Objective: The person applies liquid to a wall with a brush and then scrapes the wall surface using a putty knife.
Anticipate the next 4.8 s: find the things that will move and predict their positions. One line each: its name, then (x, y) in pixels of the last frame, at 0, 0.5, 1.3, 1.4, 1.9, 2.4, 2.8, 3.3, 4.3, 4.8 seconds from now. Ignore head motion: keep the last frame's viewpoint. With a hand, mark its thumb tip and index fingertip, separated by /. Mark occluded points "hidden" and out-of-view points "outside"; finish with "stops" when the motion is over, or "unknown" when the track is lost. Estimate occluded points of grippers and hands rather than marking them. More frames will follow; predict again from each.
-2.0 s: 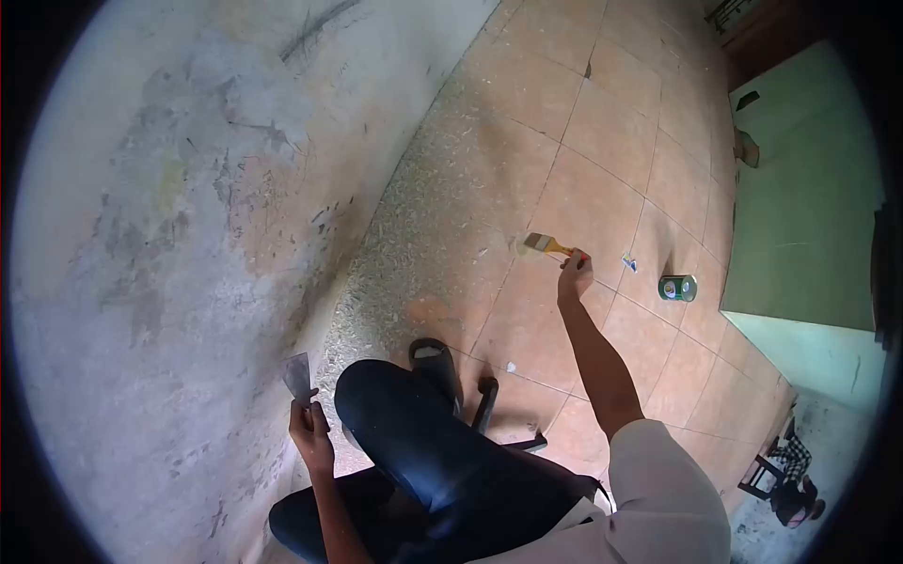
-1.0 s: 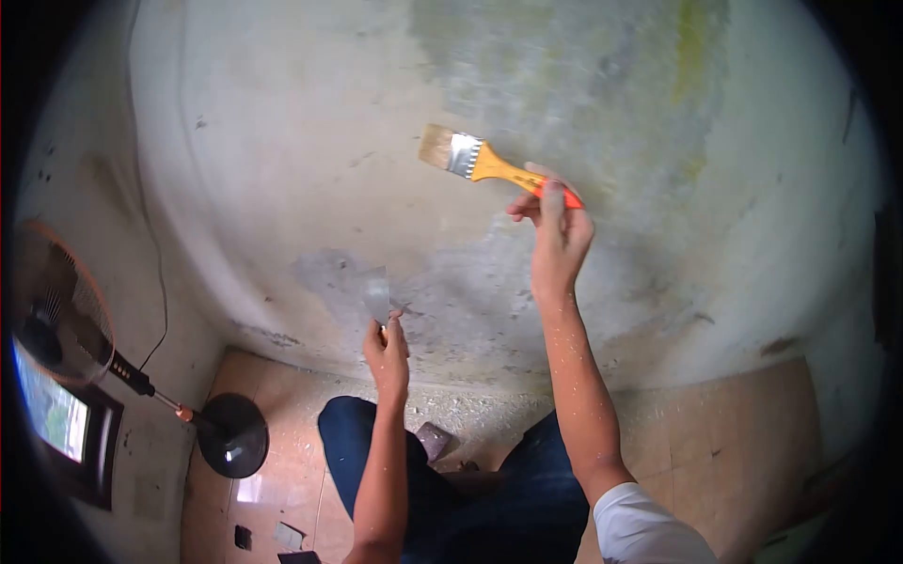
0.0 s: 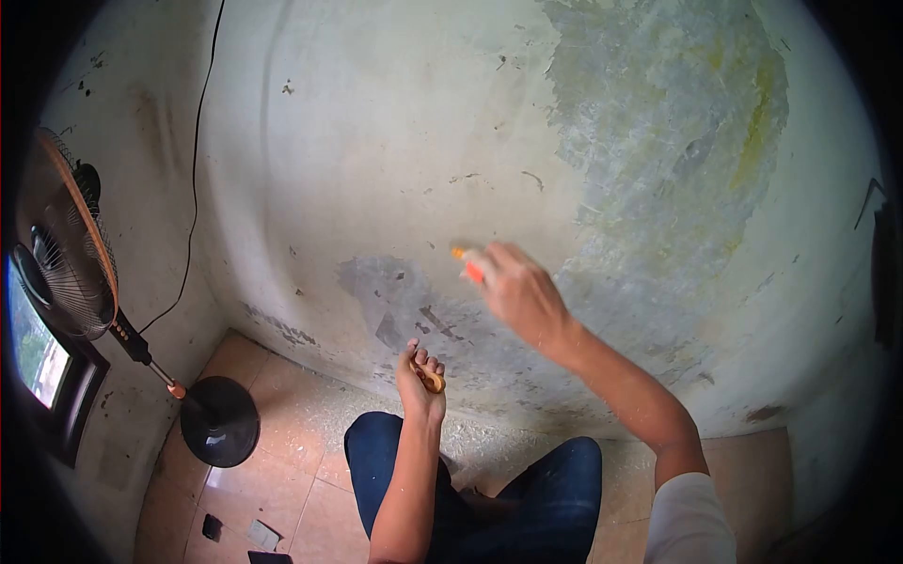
yellow-handled paintbrush: (463, 257) (495, 229) (456, 316) (472, 290) (473, 315) (514, 297) (584, 264) (608, 267) (495, 320) (564, 238)
right hand: (480, 270)/(477, 253) (502, 257)/(495, 239) (462, 343)/(459, 321) (478, 315)/(474, 296) (469, 342)/(469, 332) (523, 316)/(522, 307) (580, 292)/(583, 286) (602, 292)/(607, 282) (500, 341)/(502, 331) (555, 273)/(560, 262)

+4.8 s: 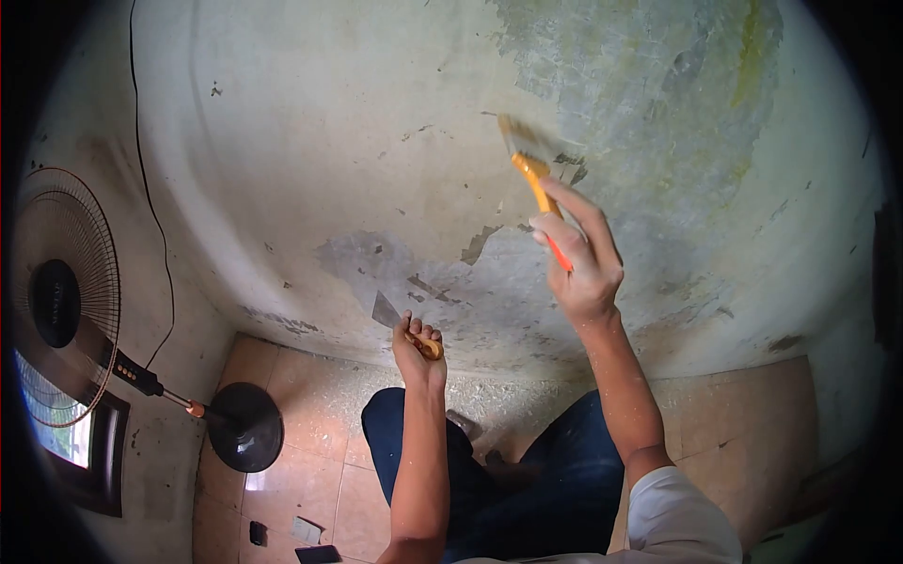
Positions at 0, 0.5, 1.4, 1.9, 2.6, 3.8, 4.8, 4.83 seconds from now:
yellow-handled paintbrush: (535, 183) (540, 140) (535, 172) (513, 75) outside outside hidden hidden
metal putty knife: (402, 326) (402, 327) (401, 330) (403, 330) (411, 330) (418, 328) (432, 318) (433, 318)
right hand: (531, 227)/(534, 214) (531, 201)/(524, 186) (550, 209)/(544, 191) (515, 134)/(507, 122) outside unknown

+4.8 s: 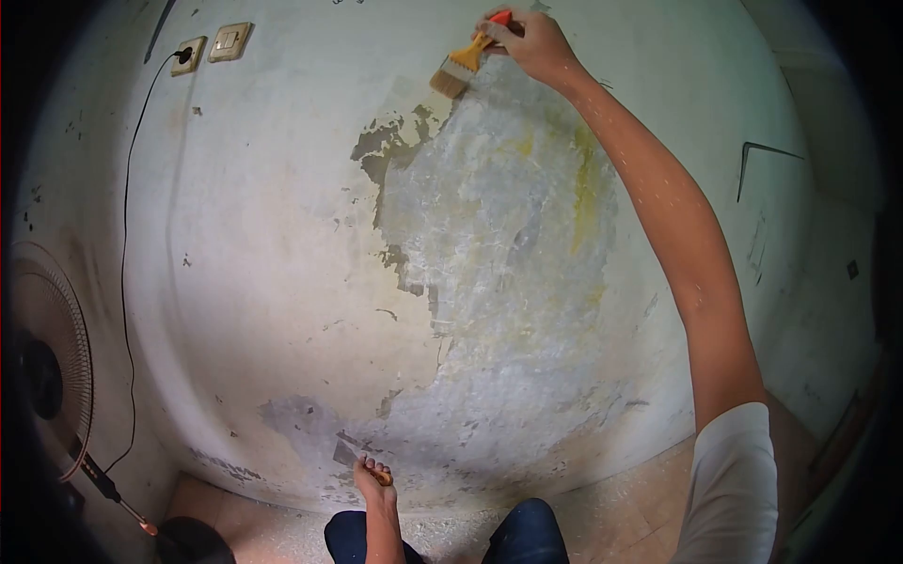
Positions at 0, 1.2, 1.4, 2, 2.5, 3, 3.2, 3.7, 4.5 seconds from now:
yellow-handled paintbrush: (471, 55) (522, 1) (493, 21) (447, 46) (337, 146) (425, 48) (418, 54) (400, 77) (318, 261)
right hand: (486, 24)/(480, 21) outside (503, 2)/(504, 1) (453, 17)/(454, 20) (343, 129)/(340, 127) (427, 56)/(424, 51) (410, 77)/(407, 71) (398, 81)/(400, 77) (323, 247)/(321, 245)

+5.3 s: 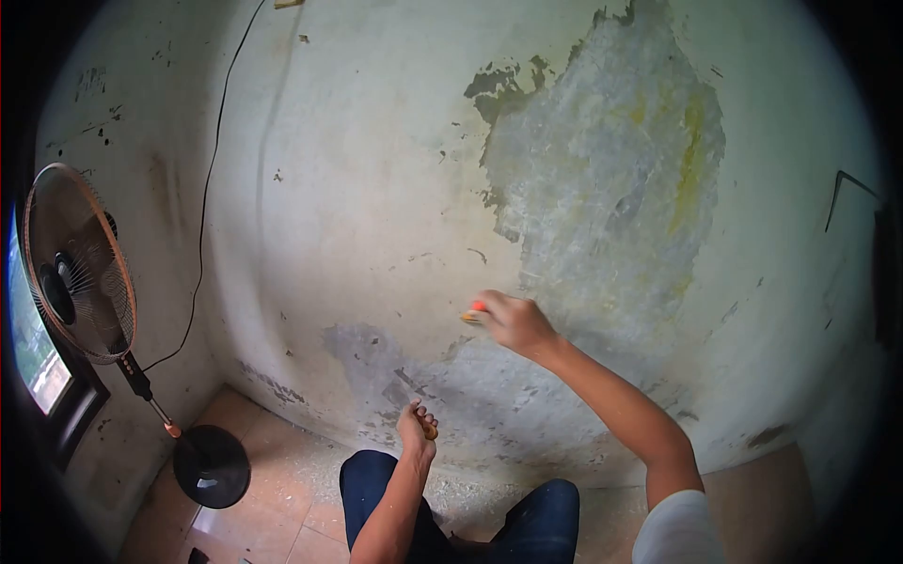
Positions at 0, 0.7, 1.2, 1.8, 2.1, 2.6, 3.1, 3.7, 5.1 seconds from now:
yellow-handled paintbrush: (473, 313) outside outside outside outside stops
metal putty knife: (412, 405) (479, 436) (516, 461) (513, 474) (518, 479) (519, 471) (488, 387) (500, 359) (504, 364)
left hand: (414, 402)/(418, 399) (481, 424)/(485, 425) (521, 464)/(515, 468) (515, 472)/(505, 488) (520, 476)/(511, 492) (521, 470)/(517, 481) (486, 391)/(487, 408) (498, 374)/(502, 386) (503, 373)/(504, 381)
right hand: (478, 315)/(483, 307) outside outside outside outside (624, 562)/outside (551, 418)/(546, 409) (504, 351)/(490, 356) (508, 352)/(494, 363)

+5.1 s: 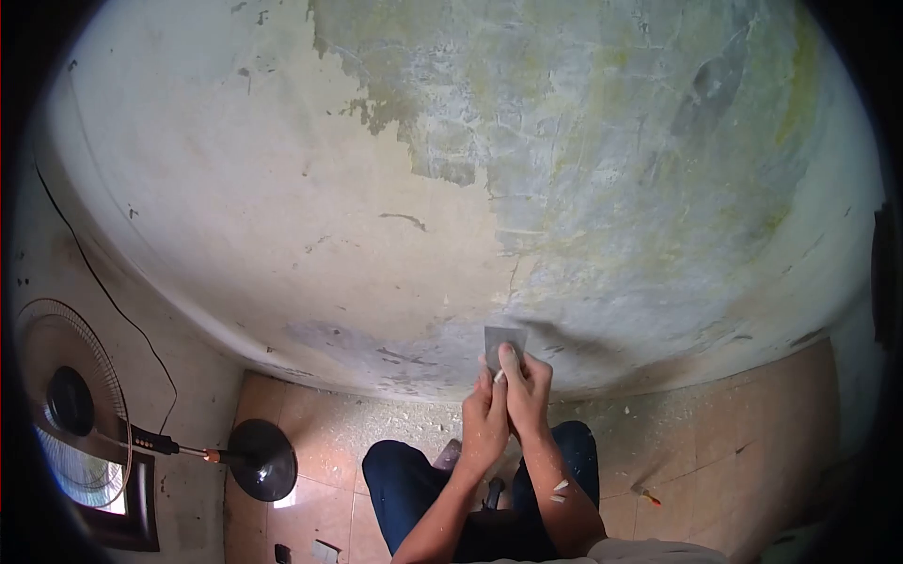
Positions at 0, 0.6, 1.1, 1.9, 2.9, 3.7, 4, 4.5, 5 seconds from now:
metal putty knife: (502, 358) (507, 300) (513, 317) (507, 285) (487, 241) (488, 239) (481, 285) (493, 270) (495, 263)
left hand: (502, 376)/(507, 375) (508, 333)/(515, 342) (506, 329)/(518, 332) (499, 321)/(507, 314) (482, 289)/(494, 291) (475, 274)/(481, 269) (478, 301)/(488, 279) (482, 282)/(501, 312) (487, 281)/(508, 311)
right hand: (506, 346)/(488, 360) (514, 298)/(503, 323) (518, 296)/(509, 327) (504, 280)/(497, 315) (489, 234)/(483, 276) (486, 221)/(481, 260) (485, 246)/(483, 280) (495, 235)/(478, 272) (496, 232)/(481, 266)

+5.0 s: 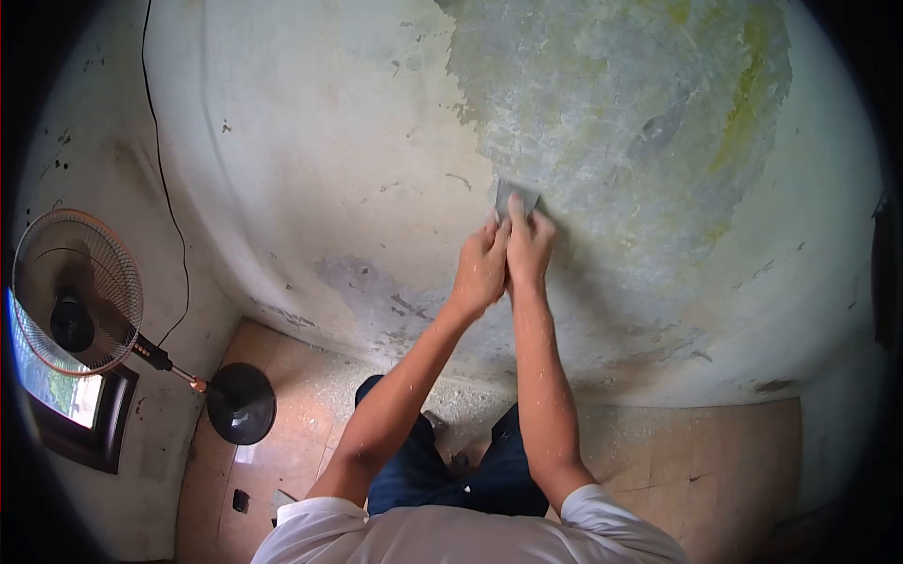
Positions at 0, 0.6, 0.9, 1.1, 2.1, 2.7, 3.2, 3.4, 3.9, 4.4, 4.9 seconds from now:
metal putty knife: (512, 214) (483, 315) (495, 301) (498, 272) (490, 292) (485, 272) (479, 274) (476, 253) (480, 238) (480, 237) (486, 171)
left hand: (507, 220)/(515, 245) (480, 322)/(490, 333) (491, 311)/(500, 321) (491, 285)/(499, 296) (485, 301)/(498, 319) (479, 281)/(490, 297) (473, 282)/(482, 305) (470, 264)/(478, 288) (474, 252)/(479, 271) (472, 232)/(482, 243) (479, 186)/(490, 203)
right hand: (516, 197)/(502, 219) (488, 299)/(482, 320) (496, 286)/(493, 306) (498, 263)/(496, 283) (489, 275)/(488, 299) (484, 257)/(481, 275) (480, 254)/(470, 278) (477, 236)/(469, 261) (483, 225)/(473, 247) (484, 206)/(477, 235) (492, 155)/(477, 187)

